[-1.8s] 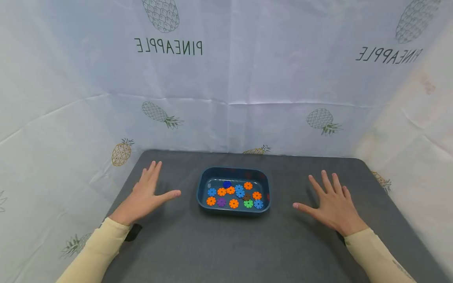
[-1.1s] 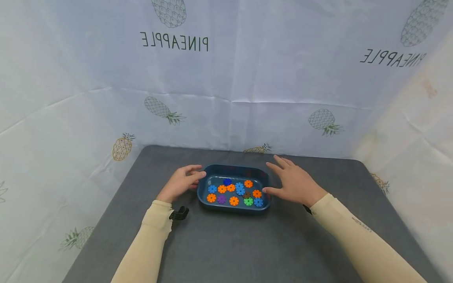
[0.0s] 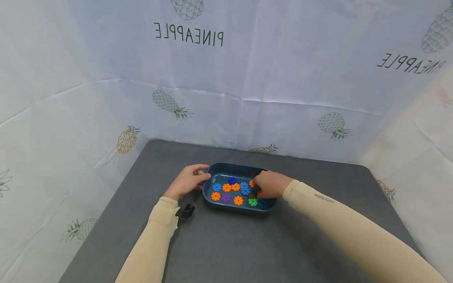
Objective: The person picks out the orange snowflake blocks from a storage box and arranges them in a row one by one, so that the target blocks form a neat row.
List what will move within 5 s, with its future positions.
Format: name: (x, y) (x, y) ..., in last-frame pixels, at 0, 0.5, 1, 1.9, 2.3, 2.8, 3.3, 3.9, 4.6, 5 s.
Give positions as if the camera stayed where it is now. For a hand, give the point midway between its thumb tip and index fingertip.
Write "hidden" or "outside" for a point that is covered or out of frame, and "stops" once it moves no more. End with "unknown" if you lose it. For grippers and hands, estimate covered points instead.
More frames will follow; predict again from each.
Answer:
orange snowflake block: hidden hidden hidden (264, 180) (272, 179) (285, 182) (280, 190) stops
right hand: (258, 198) (256, 197) (257, 195) (262, 184) (270, 183) (282, 184) (279, 191) (278, 192) (271, 177) (251, 182)

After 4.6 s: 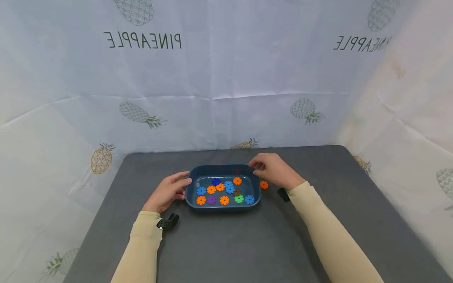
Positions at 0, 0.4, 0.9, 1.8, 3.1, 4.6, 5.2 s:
orange snowflake block: (237, 181) (237, 181) (234, 182) hidden (250, 170) (272, 183) (272, 184)
right hand: (252, 172) (234, 180) (233, 182) (232, 185) (248, 172) (272, 185) (271, 185)

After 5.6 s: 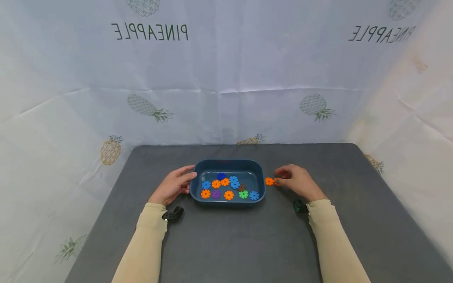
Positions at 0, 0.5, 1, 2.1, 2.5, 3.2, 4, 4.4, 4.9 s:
orange snowflake block: (229, 195) (229, 195) (229, 195) (227, 196) (227, 189) (239, 175) (272, 172) (286, 175) (288, 180)
right hand: (276, 179) (253, 175) (227, 195) (222, 200) (225, 195) (236, 181) (270, 174) (285, 177) (287, 181)

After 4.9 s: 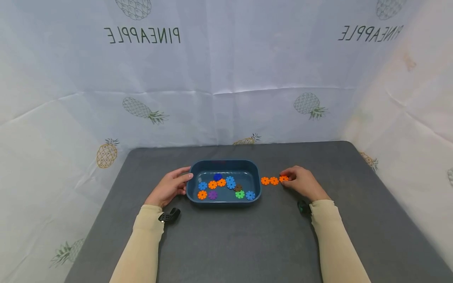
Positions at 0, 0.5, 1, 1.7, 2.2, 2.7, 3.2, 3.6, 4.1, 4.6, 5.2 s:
orange snowflake block: (222, 182) (222, 182) (222, 182) (222, 182) (222, 182) (219, 183) (219, 182) (222, 182) (223, 177) (229, 170) (261, 159)
right hand: (283, 180) (282, 181) (282, 180) (260, 167) (220, 182) (216, 188) (215, 184) (218, 185) (219, 181) (225, 176) (260, 162)

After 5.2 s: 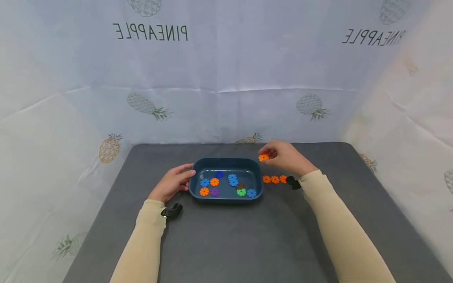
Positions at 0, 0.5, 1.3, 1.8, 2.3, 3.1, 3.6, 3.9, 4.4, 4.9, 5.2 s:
orange snowflake block: (263, 157) (290, 170) (294, 176) stops
right hand: (262, 160) (288, 172) (292, 178) (292, 178) (292, 178) (260, 161) (222, 171) (211, 179) (207, 184) stops

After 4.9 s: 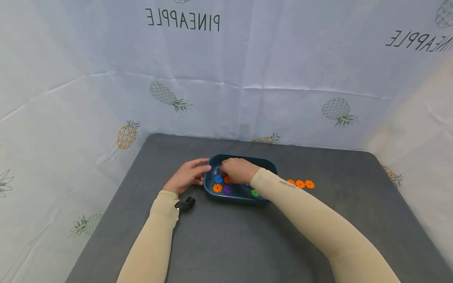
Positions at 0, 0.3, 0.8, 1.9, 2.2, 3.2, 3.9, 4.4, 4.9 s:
orange snowflake block: (227, 179) (227, 179) (230, 171) (266, 164) (284, 169) (319, 182) (318, 183) hidden hidden
right hand: (223, 182) (223, 181) (229, 176) (267, 167) (286, 171) (321, 184) (320, 184) (317, 179) (270, 166)

